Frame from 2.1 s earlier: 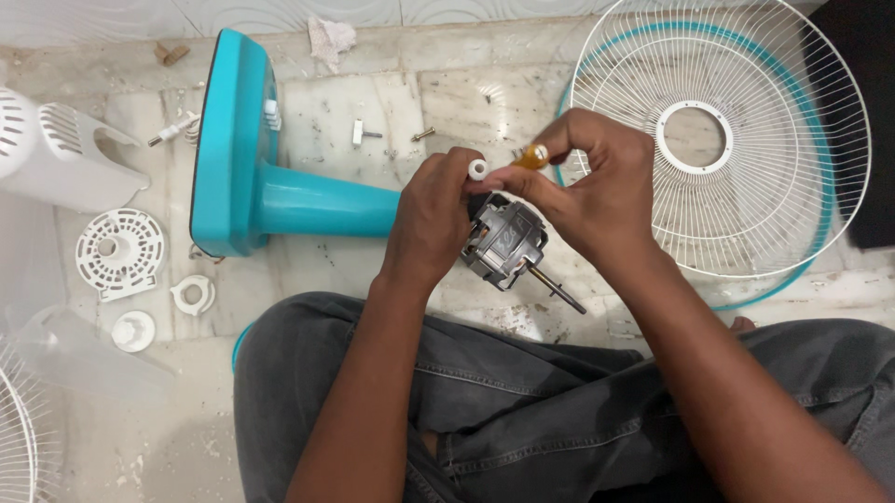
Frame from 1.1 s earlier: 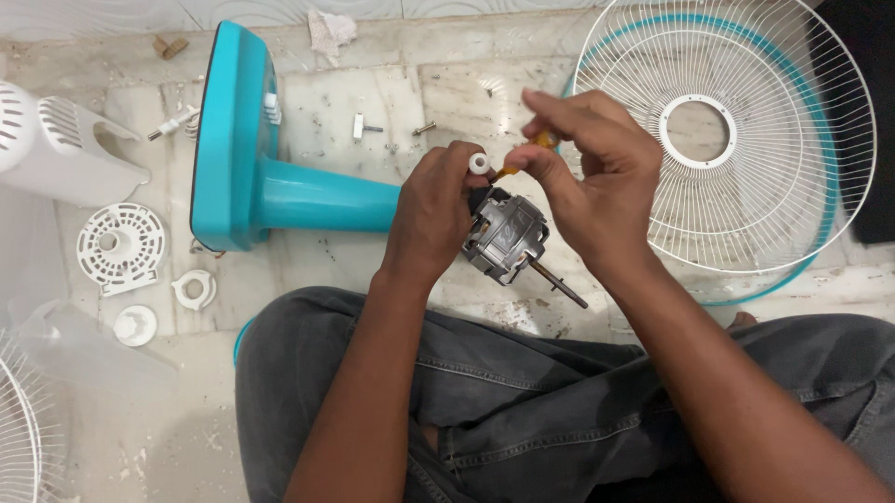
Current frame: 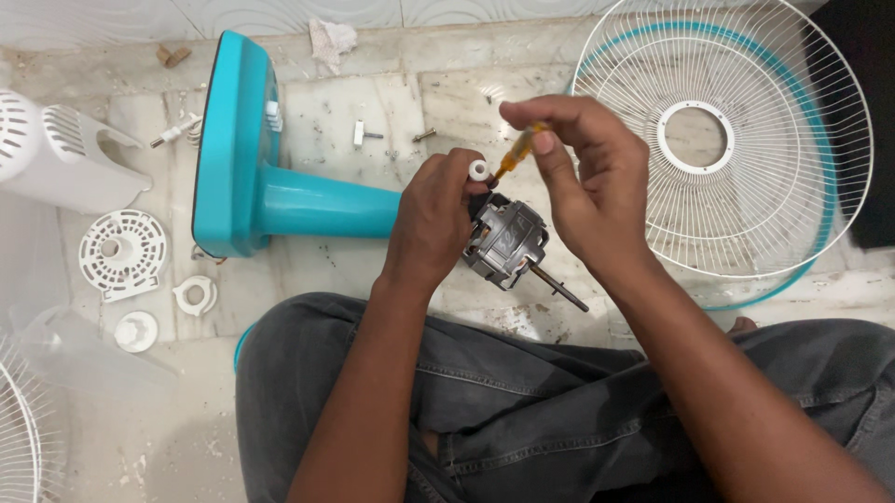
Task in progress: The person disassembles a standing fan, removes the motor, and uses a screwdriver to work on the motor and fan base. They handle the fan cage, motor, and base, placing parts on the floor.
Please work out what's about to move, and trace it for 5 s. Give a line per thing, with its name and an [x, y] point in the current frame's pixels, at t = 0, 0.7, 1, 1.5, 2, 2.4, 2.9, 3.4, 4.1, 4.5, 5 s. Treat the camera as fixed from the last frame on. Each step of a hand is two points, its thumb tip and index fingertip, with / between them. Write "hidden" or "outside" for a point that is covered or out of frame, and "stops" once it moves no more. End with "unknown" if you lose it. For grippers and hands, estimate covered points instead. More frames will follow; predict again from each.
yellow-handled screwdriver: [515, 155] [519, 158] [517, 164] [515, 162] [518, 159] [537, 158] [533, 175] [509, 190] [537, 196] [541, 193] [518, 194]
metal fan motor: [505, 240] [504, 240] [505, 240] [504, 240] [505, 241] [502, 241] [491, 235] [452, 248] [467, 243] [476, 241] [458, 235]
white oscillation knob shaft with black cover: [478, 170] [476, 170] [476, 170] [475, 171] [475, 170] [473, 172] [452, 163] [415, 170] [432, 216] [434, 227] [403, 218]
left hand: [464, 183]/[478, 162] [464, 182]/[475, 163] [460, 184]/[475, 162] [461, 183]/[474, 165] [461, 182]/[474, 164] [462, 180]/[476, 167] [444, 172]/[455, 154] [442, 163]/[449, 169] [452, 166]/[465, 179] [458, 176]/[464, 172] [426, 176]/[409, 176]
right hand: [529, 139]/[523, 118] [535, 141]/[525, 108] [522, 153]/[524, 111] [520, 140]/[520, 114] [539, 132]/[529, 91] [535, 132]/[560, 128] [517, 169]/[540, 154] [499, 179]/[496, 180] [539, 168]/[542, 185] [539, 165]/[540, 182] [501, 185]/[528, 180]

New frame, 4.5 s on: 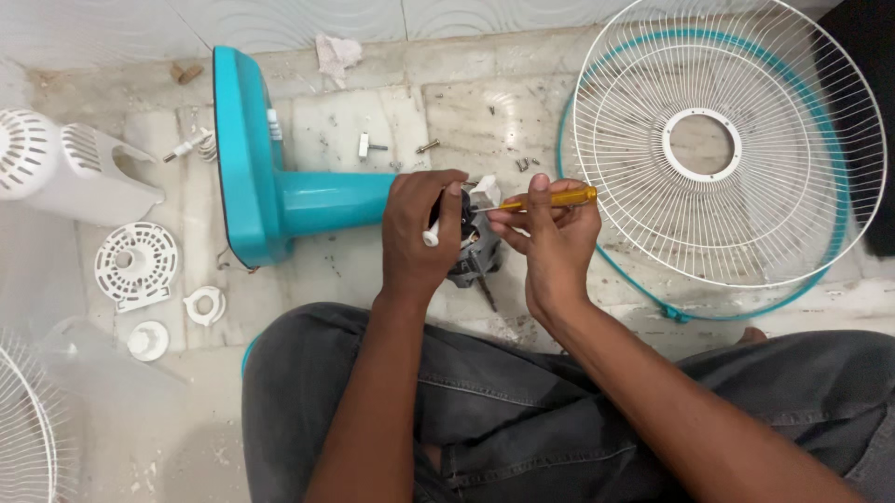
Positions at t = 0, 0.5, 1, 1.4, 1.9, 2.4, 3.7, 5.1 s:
yellow-handled screwdriver: [540, 201] [517, 202] [512, 205] [511, 206] [505, 213] [501, 219] [511, 213] [515, 201]
metal fan motor: [474, 249] [458, 242] [471, 252] [468, 255] [468, 255] [468, 255] [479, 259] [493, 250]
white oscillation knob shaft with black cover: [432, 235] [404, 225] [412, 235] [418, 231] [419, 228] hidden hidden hidden
left hand: [456, 184]/[462, 181] [426, 184]/[410, 183] [440, 208]/[411, 205] [439, 221]/[405, 201] [443, 217]/[396, 197] [442, 214]/[392, 201] [460, 237]/[434, 217] [474, 239]/[446, 221]
right hand: [537, 173]/[538, 190] [499, 193]/[527, 188] [494, 191]/[519, 190] [492, 193]/[509, 197] [482, 200]/[507, 212] [471, 214]/[499, 218] [486, 198]/[513, 211] [497, 184]/[526, 179]

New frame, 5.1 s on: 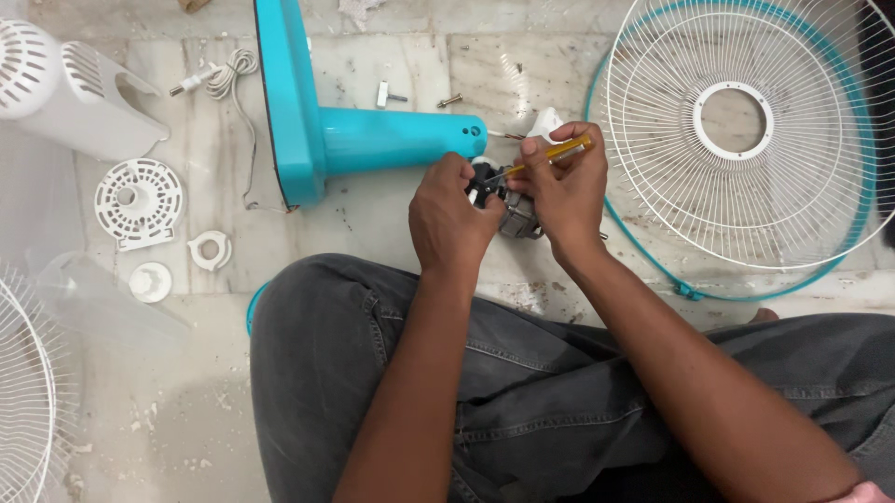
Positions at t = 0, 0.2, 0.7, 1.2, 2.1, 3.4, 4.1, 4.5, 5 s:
yellow-handled screwdriver: [543, 158] [544, 159] [545, 160] [549, 159] [551, 158] [552, 156] [556, 154] [562, 128] [587, 94]
metal fan motor: [515, 210] [516, 210] [516, 210] [517, 209] [517, 207] [521, 206] [519, 206] [527, 195] [527, 195]
small metal screw: hidden hidden hidden hidden hidden hidden [498, 189] [529, 142] [532, 97]
left hand: [495, 197]/[469, 176] [497, 197]/[466, 170] [495, 194]/[467, 166] [496, 199]/[469, 170] [492, 190]/[481, 193] [492, 197]/[480, 200] [483, 201]/[468, 202] [516, 151]/[491, 151] [491, 106]/[484, 88]
right hand: [526, 139]/[556, 137] [528, 140]/[557, 139] [531, 137]/[557, 142] [537, 136]/[561, 142] [537, 132]/[561, 141] [540, 132]/[563, 140] [547, 130]/[565, 140] [533, 122]/[523, 146] [547, 98]/[548, 101]

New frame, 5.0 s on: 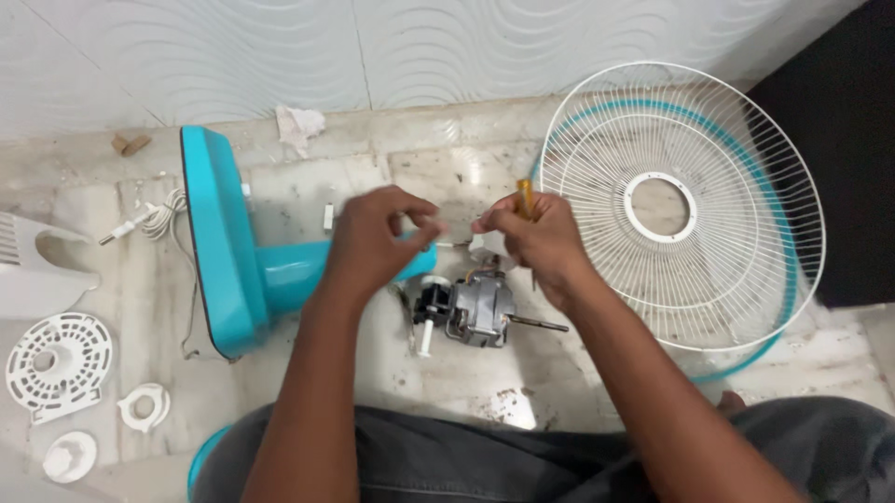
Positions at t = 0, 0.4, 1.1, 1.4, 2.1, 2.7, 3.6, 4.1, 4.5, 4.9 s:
yellow-handled screwdriver: [527, 212] [441, 134] [424, 144] [436, 151] [537, 290] [517, 289] [512, 292] [510, 289] [521, 285] [519, 285]
metal fan motor: [478, 309] [478, 309] [478, 309] [478, 309] [482, 296] [486, 301] [484, 300] [489, 300] stops
white oscillation knob shaft with black cover: [427, 327] [427, 327] [427, 327] [427, 327] [432, 321] hidden hidden [447, 312] stops
small metal screw: [474, 226] [461, 207] [443, 179] [436, 169] [436, 169] hidden hidden hidden hidden hidden
left hand: [438, 230]/[429, 213] [396, 195]/[387, 178] [387, 196]/[382, 182] [402, 195]/[398, 185] [457, 296]/[413, 279] [457, 304]/[428, 292] [470, 307]/[431, 297] [462, 313]/[431, 287] [459, 314]/[436, 279] [457, 312]/[440, 274]
right hand: [490, 218]/[491, 220] [424, 149]/[434, 143] [412, 156]/[428, 153] [419, 163]/[438, 157] [513, 307]/[531, 298] [503, 304]/[512, 283] [497, 309]/[503, 285] [498, 342]/[495, 267] [494, 340]/[522, 273] [491, 344]/[519, 272]

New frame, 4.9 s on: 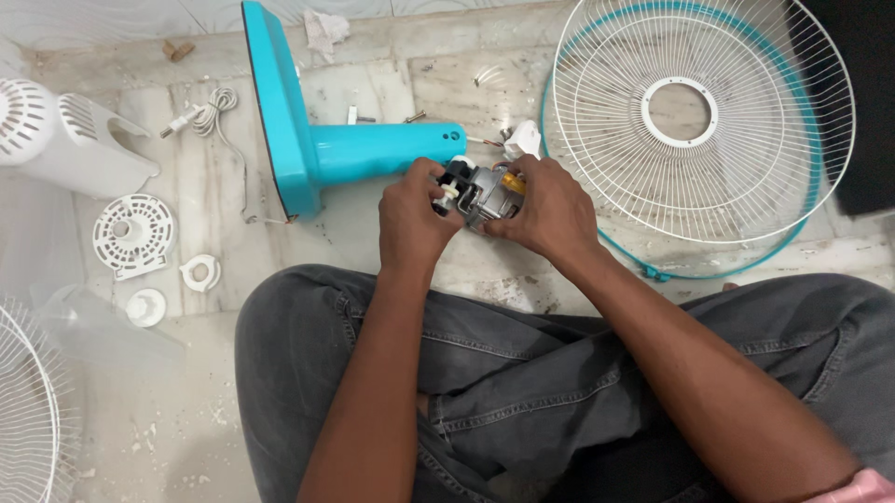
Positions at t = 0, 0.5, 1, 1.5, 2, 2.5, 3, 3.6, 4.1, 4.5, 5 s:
yellow-handled screwdriver: [513, 183] [515, 182] [532, 174] [539, 168] [487, 218] [489, 215] [485, 221] [472, 227] stops
metal fan motor: [491, 196] [493, 196] [501, 189] [511, 186] stops
white oscillation knob shaft with black cover: [447, 196] [447, 195] [446, 200] [432, 212] [456, 224] [446, 228] [443, 234] stops
left hand: [456, 210]/[440, 172] [456, 209]/[441, 171] [455, 216]/[441, 180] [439, 232]/[433, 191] [445, 236]/[452, 196] [423, 214]/[433, 196] [426, 246]/[433, 222] [421, 237]/[430, 237] [425, 248]/[428, 222] [426, 242]/[425, 215] [424, 258]/[435, 224]
right hand: [485, 236]/[514, 173] [488, 232]/[514, 170] [496, 229]/[526, 168] [507, 223]/[537, 160] [463, 232]/[457, 209] [461, 231]/[455, 225] [455, 243]/[453, 231] [447, 244]/[465, 251] [455, 250]/[463, 229] [458, 248]/[462, 224] [465, 250]/[462, 228]

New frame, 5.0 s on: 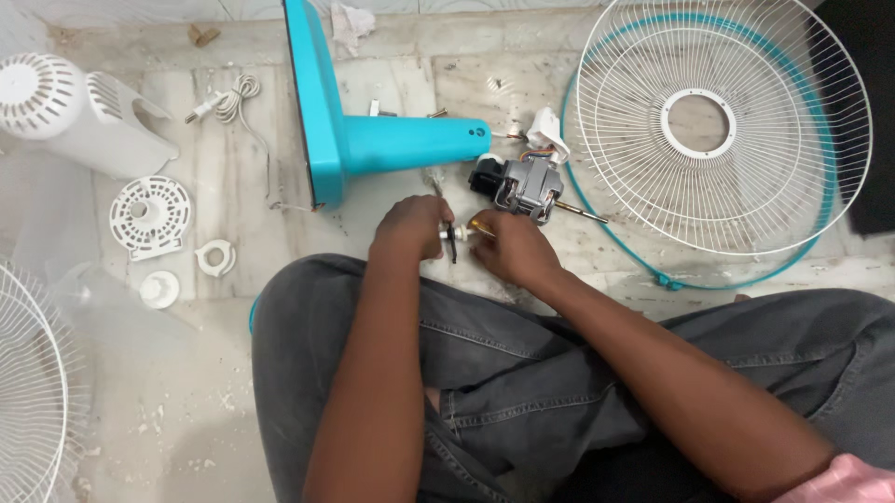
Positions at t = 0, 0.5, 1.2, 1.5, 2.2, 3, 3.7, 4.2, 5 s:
yellow-handled screwdriver: [482, 229] [477, 193] [200, 213] [168, 267] [225, 280] [171, 257] [473, 104] [584, 154] [564, 164]
white oscillation knob shaft with black cover: [452, 235] [436, 198] [146, 239] [142, 301] [216, 311] [209, 312] [217, 315] stops
left hand: [434, 256]/[446, 223] [420, 197]/[439, 183] [103, 249]/[92, 239] [107, 313]/[105, 307] [185, 318]/[180, 321] [182, 313]/[163, 307] [423, 126]/[421, 122] [491, 144]/[492, 140] [507, 195]/[484, 162]
right hand: [476, 250]/[474, 229] [455, 201]/[470, 202] [154, 227]/[172, 237] [138, 287]/[158, 290] [233, 307]/[238, 278] [156, 273]/[182, 271] [454, 77]/[474, 110] [563, 157]/[574, 155] [548, 194]/[542, 159]

